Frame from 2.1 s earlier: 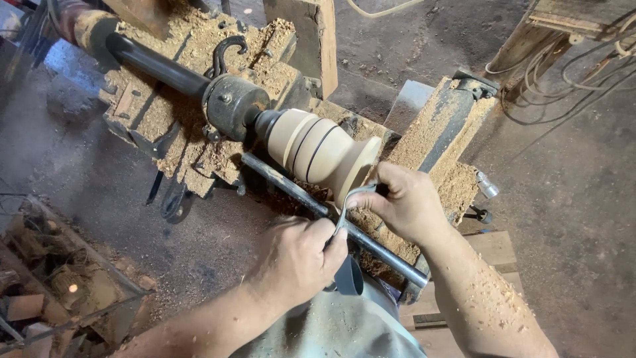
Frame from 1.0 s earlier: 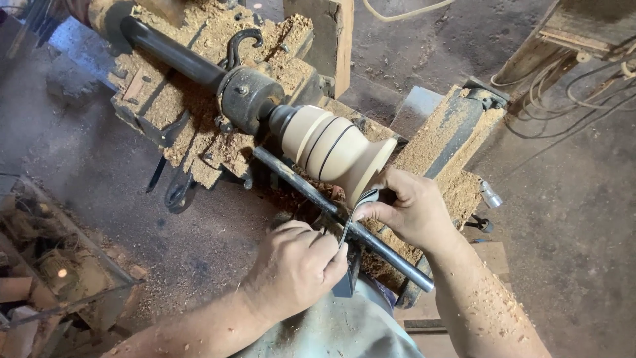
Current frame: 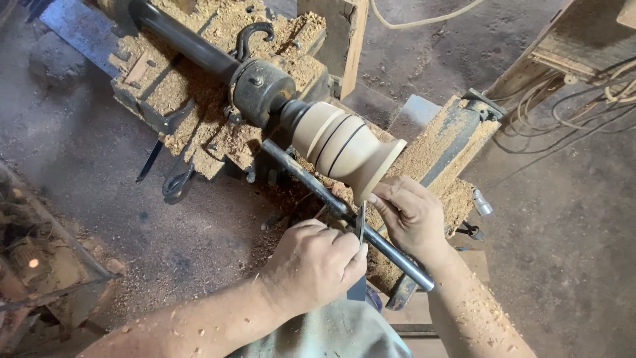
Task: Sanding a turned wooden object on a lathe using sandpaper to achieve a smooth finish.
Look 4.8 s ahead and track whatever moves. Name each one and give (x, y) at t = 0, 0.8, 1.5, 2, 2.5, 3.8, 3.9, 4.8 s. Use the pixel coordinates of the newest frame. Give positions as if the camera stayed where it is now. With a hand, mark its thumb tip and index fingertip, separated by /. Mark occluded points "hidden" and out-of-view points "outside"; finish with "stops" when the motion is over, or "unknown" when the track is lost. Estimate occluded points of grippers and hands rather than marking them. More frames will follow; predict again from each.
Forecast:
gray sandpaper strip: (361, 225) (360, 224) (349, 229) (346, 219) (344, 251) (325, 221) stops
left hand: (363, 240)/(341, 262) (358, 235)/(338, 253) (345, 252)/(320, 260) (344, 233)/(326, 240) (321, 265)/(306, 278) (308, 236)/(288, 251) stops
right hand: (368, 199)/(368, 198) (372, 219)/(368, 202) (348, 262)/(364, 203) (336, 243)/(354, 227) (388, 227)/(389, 224) (362, 192)/(379, 215) stops

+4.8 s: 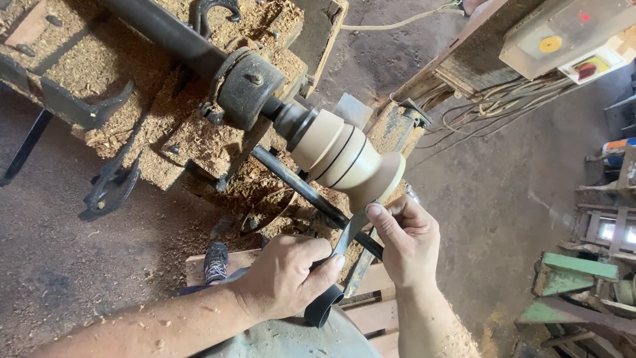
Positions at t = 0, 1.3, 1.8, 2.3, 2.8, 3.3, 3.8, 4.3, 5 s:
gray sandpaper strip: (346, 238) (343, 237) (343, 239) (347, 240) (341, 235) (355, 222) (353, 223) (360, 222) (362, 204)
left hand: (340, 258)/(315, 274) (337, 259)/(318, 275) (338, 261)/(318, 275) (342, 261)/(319, 275) (335, 253)/(323, 269) (349, 236)/(333, 256) (346, 238)/(337, 257) (354, 235)/(337, 259) (360, 235)/(362, 200)
right hand: (372, 207)/(388, 228) (368, 206)/(387, 227) (368, 206)/(386, 227) (373, 207)/(390, 226) (374, 203)/(390, 224) (378, 203)/(381, 208) (375, 203)/(380, 205) (386, 202)/(403, 201) (384, 175)/(393, 178)

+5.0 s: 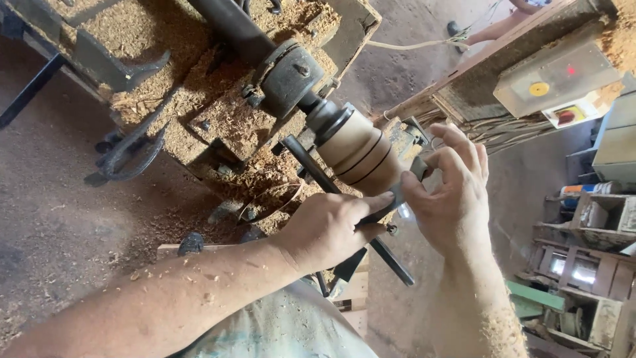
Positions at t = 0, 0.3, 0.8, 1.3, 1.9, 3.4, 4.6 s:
gray sandpaper strip: (390, 203) (391, 197) (392, 193) (396, 189) (387, 174) (346, 137) (374, 157)
left hand: (383, 232)/(390, 199) (376, 223)/(389, 199) (371, 219)/(388, 198) (373, 216)/(386, 193) (365, 202)/(386, 179) (328, 169)/(346, 140) (370, 163)/(356, 151)
right hand: (413, 179)/(424, 182) (414, 182)/(424, 186) (412, 182)/(421, 183) (411, 173)/(435, 152) (397, 168)/(406, 154) (359, 130)/(364, 110) (390, 155)/(391, 141)

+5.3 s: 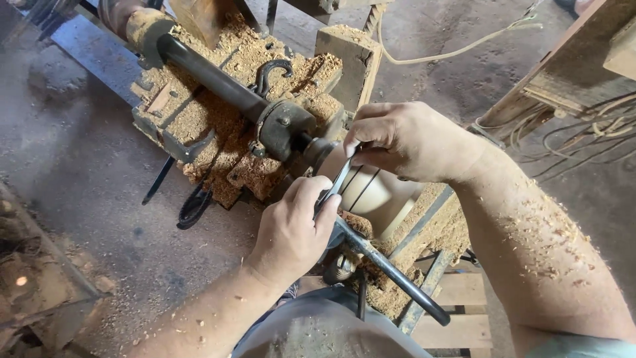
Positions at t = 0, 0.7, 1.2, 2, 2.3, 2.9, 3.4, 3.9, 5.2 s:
gray sandpaper strip: (338, 182) (342, 176) (344, 172) (320, 226) (312, 272) (274, 245) (285, 207) (312, 184) (314, 176)
left hand: (338, 200)/(331, 187) (338, 189)/(330, 197) (339, 187)/(332, 202) (320, 237)/(316, 235) (300, 291)/(301, 281) (276, 263)/(271, 224) (275, 213)/(293, 189) (306, 197)/(314, 172) (304, 195)/(313, 165)
right hand: (345, 163)/(344, 154) (345, 163)/(350, 152) (344, 163)/(348, 151) (390, 185)/(399, 184) (354, 345)/(355, 316) (256, 303)/(287, 244) (246, 267)/(293, 214) (271, 245)/(315, 192) (272, 238)/(313, 186)

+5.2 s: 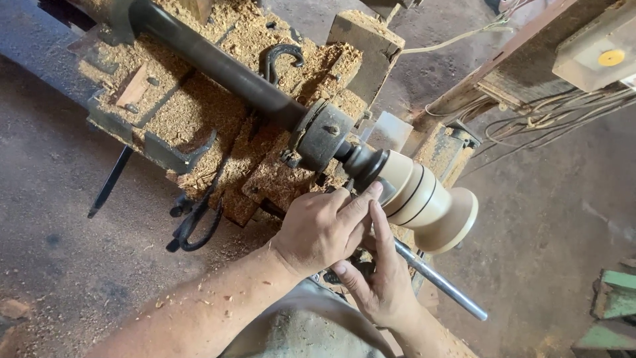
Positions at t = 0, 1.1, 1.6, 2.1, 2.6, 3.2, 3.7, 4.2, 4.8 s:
gray sandpaper strip: (380, 194) (375, 193) (376, 191) (375, 192) (374, 191) (374, 191) (333, 256) (312, 279) (282, 315)
left hand: (363, 214)/(380, 183) (364, 214)/(375, 184) (363, 214)/(373, 184) (362, 212)/(372, 184) (362, 213)/(371, 184) (362, 213)/(372, 185) (327, 269)/(324, 243) (286, 303)/(295, 286) (272, 315)/(305, 287)
right hand: (339, 266)/(376, 204) (336, 265)/(375, 201) (335, 265)/(376, 201) (335, 265)/(375, 202) (335, 266)/(375, 201) (336, 264)/(376, 201) (345, 288)/(352, 240) (330, 286)/(324, 275) (281, 344)/(284, 343)

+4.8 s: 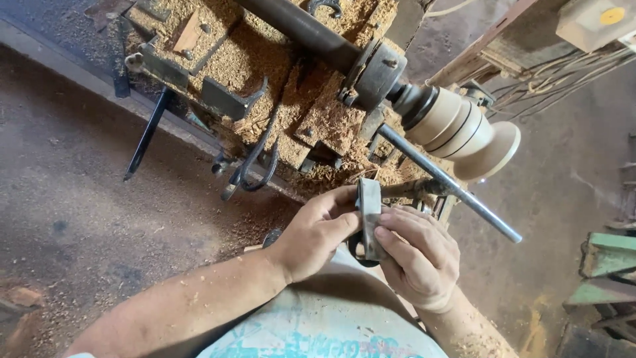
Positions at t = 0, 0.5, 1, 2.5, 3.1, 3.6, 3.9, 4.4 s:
gray sandpaper strip: (370, 217) (372, 218) (360, 235) (387, 252) (499, 180) (498, 146) (501, 149) (496, 146)
left hand: (361, 216)/(379, 200) (364, 201)/(382, 219) (369, 224)/(380, 233) (366, 272)/(355, 277) (472, 202)/(507, 165) (500, 165)/(511, 138) (504, 174)/(520, 138) (479, 187)/(505, 147)
right hand: (374, 238)/(381, 232) (371, 242)/(377, 234) (388, 242)/(392, 203) (407, 261)/(414, 243) (520, 168)/(528, 151) (500, 131)/(508, 117) (503, 135)/(516, 121) (503, 131)/(521, 120)

